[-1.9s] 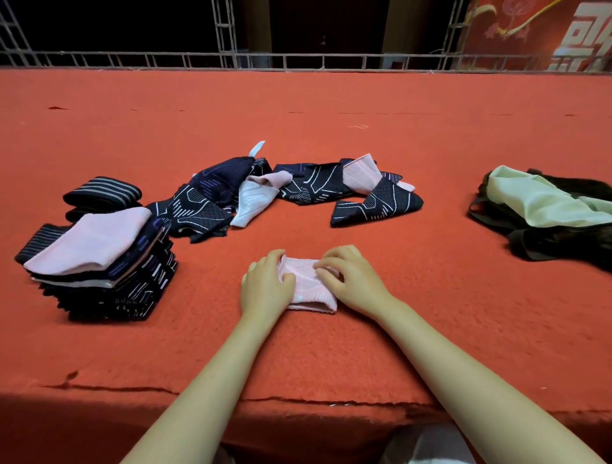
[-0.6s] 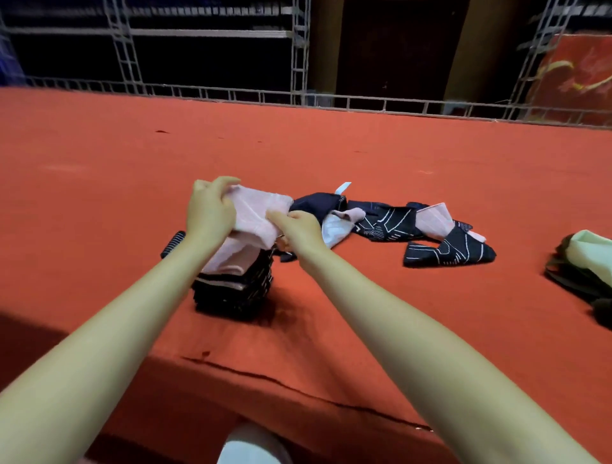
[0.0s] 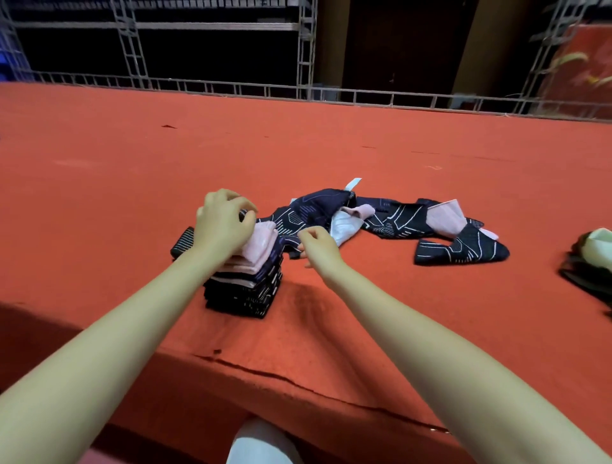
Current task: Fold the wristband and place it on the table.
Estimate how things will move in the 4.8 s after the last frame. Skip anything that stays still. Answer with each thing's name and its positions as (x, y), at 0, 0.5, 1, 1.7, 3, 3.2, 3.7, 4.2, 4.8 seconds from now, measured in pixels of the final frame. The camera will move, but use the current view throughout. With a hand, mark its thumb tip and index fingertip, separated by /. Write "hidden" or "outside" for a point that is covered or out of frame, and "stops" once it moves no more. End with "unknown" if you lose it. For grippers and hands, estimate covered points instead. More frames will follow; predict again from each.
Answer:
black wristband with white lines: (464, 248) (464, 248) (465, 248) (427, 291) (413, 305) (416, 306) (399, 304) (397, 303) (405, 290)
left hand: (247, 211)/(255, 211) (393, 267)/(400, 263) (440, 262)/(439, 240) (416, 245)/(432, 244) (397, 290)/(408, 286) (411, 302)/(411, 288) (383, 303)/(388, 286) (378, 305)/(376, 283) (392, 307)/(388, 282)
right hand: (301, 233)/(299, 239) (474, 278)/(466, 278) (485, 245)/(497, 242) (464, 288)/(470, 296) (432, 317)/(419, 306) (442, 308)/(424, 303) (422, 317)/(422, 298) (417, 308)/(422, 302) (426, 303)/(432, 270)

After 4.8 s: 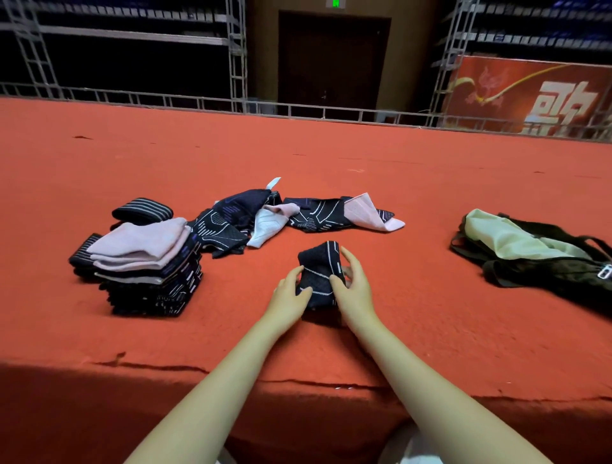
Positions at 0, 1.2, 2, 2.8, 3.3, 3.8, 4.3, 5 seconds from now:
black wristband with white lines: (320, 274) (160, 227) (141, 232) stops
pale blue knit wristband: (267, 224) (267, 224) (270, 222) (345, 220) (377, 293) (374, 291) (368, 290) (361, 286)
left hand: (308, 290)/(305, 268) (149, 208)/(159, 203) (269, 239)/(262, 242) (322, 194)/(327, 173) (334, 299)/(339, 281) (360, 300)/(363, 285) (355, 276)/(350, 270) (342, 281)/(349, 267)
right hand: (333, 280)/(336, 250) (207, 221)/(213, 223) (308, 247)/(306, 245) (345, 247)/(336, 252) (413, 282)/(414, 284) (399, 292)/(395, 289) (379, 304)/(378, 284) (371, 303)/(370, 281)

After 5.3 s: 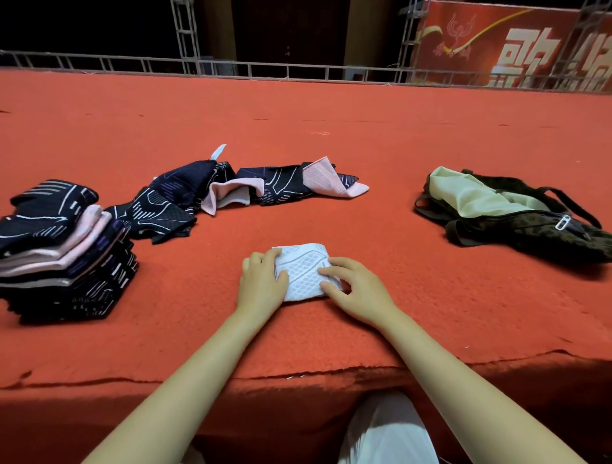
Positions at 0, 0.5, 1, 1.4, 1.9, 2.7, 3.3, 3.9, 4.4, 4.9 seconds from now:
pale blue knit wristband: (303, 272) (296, 280) (186, 237) (186, 248) (186, 253) stops
pink knit wristband: (230, 191) (230, 191) (230, 191) (230, 191) (220, 192) (322, 272) (328, 267) (304, 272) (316, 266) (308, 269)
left hand: (280, 271)/(277, 251) (291, 286)/(283, 255) (178, 245)/(177, 219) (198, 241)/(197, 236) (199, 237)/(199, 232) (280, 257)/(268, 231) (284, 269)/(285, 256) (282, 266)/(289, 256) (290, 248)/(293, 256) (294, 254)/(302, 258)
right hand: (321, 284)/(319, 271) (330, 282)/(327, 255) (226, 255)/(228, 235) (241, 210)/(239, 209) (241, 187)/(245, 189) (338, 244)/(330, 236) (370, 245)/(364, 238) (322, 290)/(313, 255) (344, 273)/(337, 232) (324, 273)/(317, 260)

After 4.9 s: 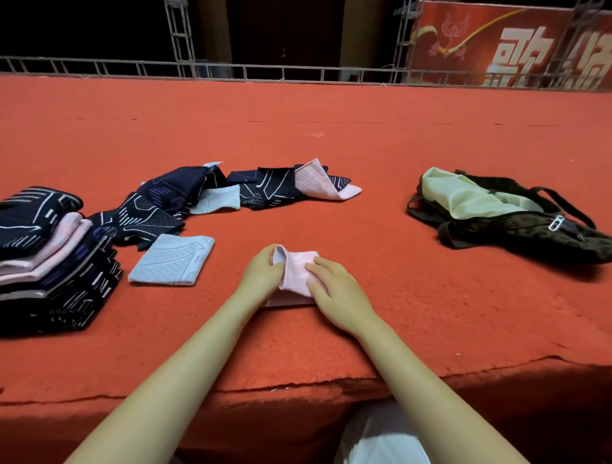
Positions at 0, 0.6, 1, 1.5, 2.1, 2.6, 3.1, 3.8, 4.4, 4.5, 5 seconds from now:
pink knit wristband: (295, 276) (283, 279) (281, 282) (216, 261) (172, 242) (173, 252) stops
black wristband with white lines: (276, 186) (276, 186) (276, 186) (276, 186) (276, 186) (278, 189) (278, 184) (294, 298) (309, 288) (315, 288) (289, 287)
left hand: (282, 259)/(290, 263) (266, 267)/(265, 261) (253, 274)/(251, 259) (194, 252)/(192, 230) (185, 248)/(185, 241) (187, 247)/(186, 239) (181, 250)/(170, 234) (237, 277)/(247, 253) (256, 279)/(246, 250) (283, 277)/(279, 252) (263, 265)/(274, 256)
right hand: (312, 279)/(306, 265) (302, 287)/(300, 268) (311, 277)/(310, 268) (251, 254)/(253, 255) (252, 206)/(251, 216) (286, 194)/(285, 199) (294, 140)/(288, 148) (317, 299)/(327, 290) (358, 256)/(356, 266) (350, 271)/(347, 273) (300, 286)/(296, 283)

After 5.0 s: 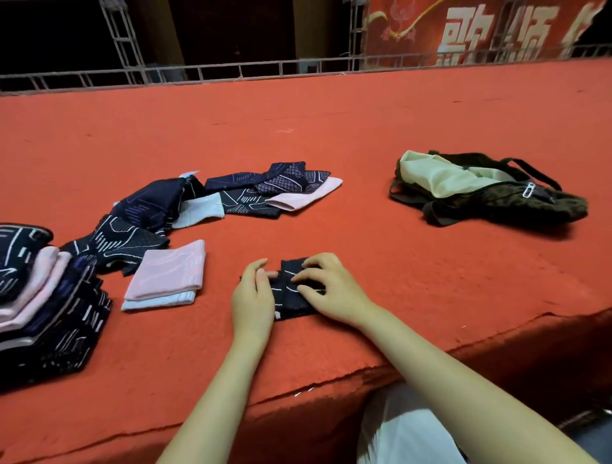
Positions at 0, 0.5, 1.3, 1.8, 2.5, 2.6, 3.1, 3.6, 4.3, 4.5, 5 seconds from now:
black wristband with white lines: (292, 289) (295, 288) (274, 292) (275, 282) (162, 257) (166, 258) (161, 266) stops
pink knit wristband: (305, 197) (305, 197) (305, 197) (305, 197) (305, 197) (305, 197) (305, 197) (303, 191) (267, 192) (290, 215) (307, 268)
left hand: (262, 271)/(271, 260) (286, 282)/(281, 260) (255, 292)/(236, 275) (255, 294)/(247, 254) (166, 257)/(162, 241) (176, 265)/(178, 254) (224, 230)/(227, 223) (206, 240)/(201, 240) (254, 235)/(281, 256) (267, 258)/(274, 251) (255, 271)/(254, 259)
right hand: (301, 286)/(296, 283) (310, 274)/(302, 255) (290, 287)/(303, 267) (297, 281)/(298, 271) (186, 260)/(182, 259) (191, 263)/(190, 256) (296, 214)/(295, 210) (301, 200)/(301, 203) (299, 144)/(293, 144) (329, 176)/(328, 174) (357, 256)/(359, 260)

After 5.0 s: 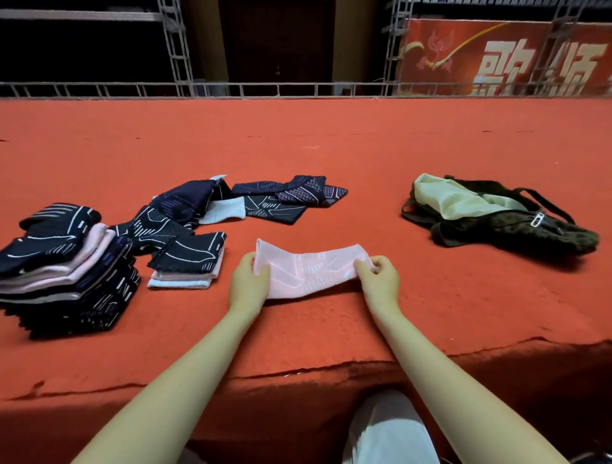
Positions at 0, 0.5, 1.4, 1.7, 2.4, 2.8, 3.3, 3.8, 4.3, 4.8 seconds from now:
pink knit wristband: (311, 270) (294, 278) (291, 276) (287, 275) (292, 271) (280, 269) (277, 276) (283, 280) (283, 282) (264, 265)
left hand: (264, 267)/(266, 257) (253, 278)/(256, 266) (274, 271)/(270, 265) (282, 278)/(271, 256) (287, 282)/(284, 254) (265, 274)/(270, 248) (257, 282)/(266, 269) (258, 282)/(268, 273) (258, 281)/(259, 266) (249, 270)/(242, 263)
right hand: (359, 264)/(361, 268) (328, 259)/(325, 240) (301, 283)/(303, 261) (301, 286)/(291, 270) (306, 279)/(301, 257) (299, 277)/(293, 258) (291, 289)/(288, 271) (287, 259)/(279, 250) (285, 286)/(301, 255) (275, 273)/(274, 275)

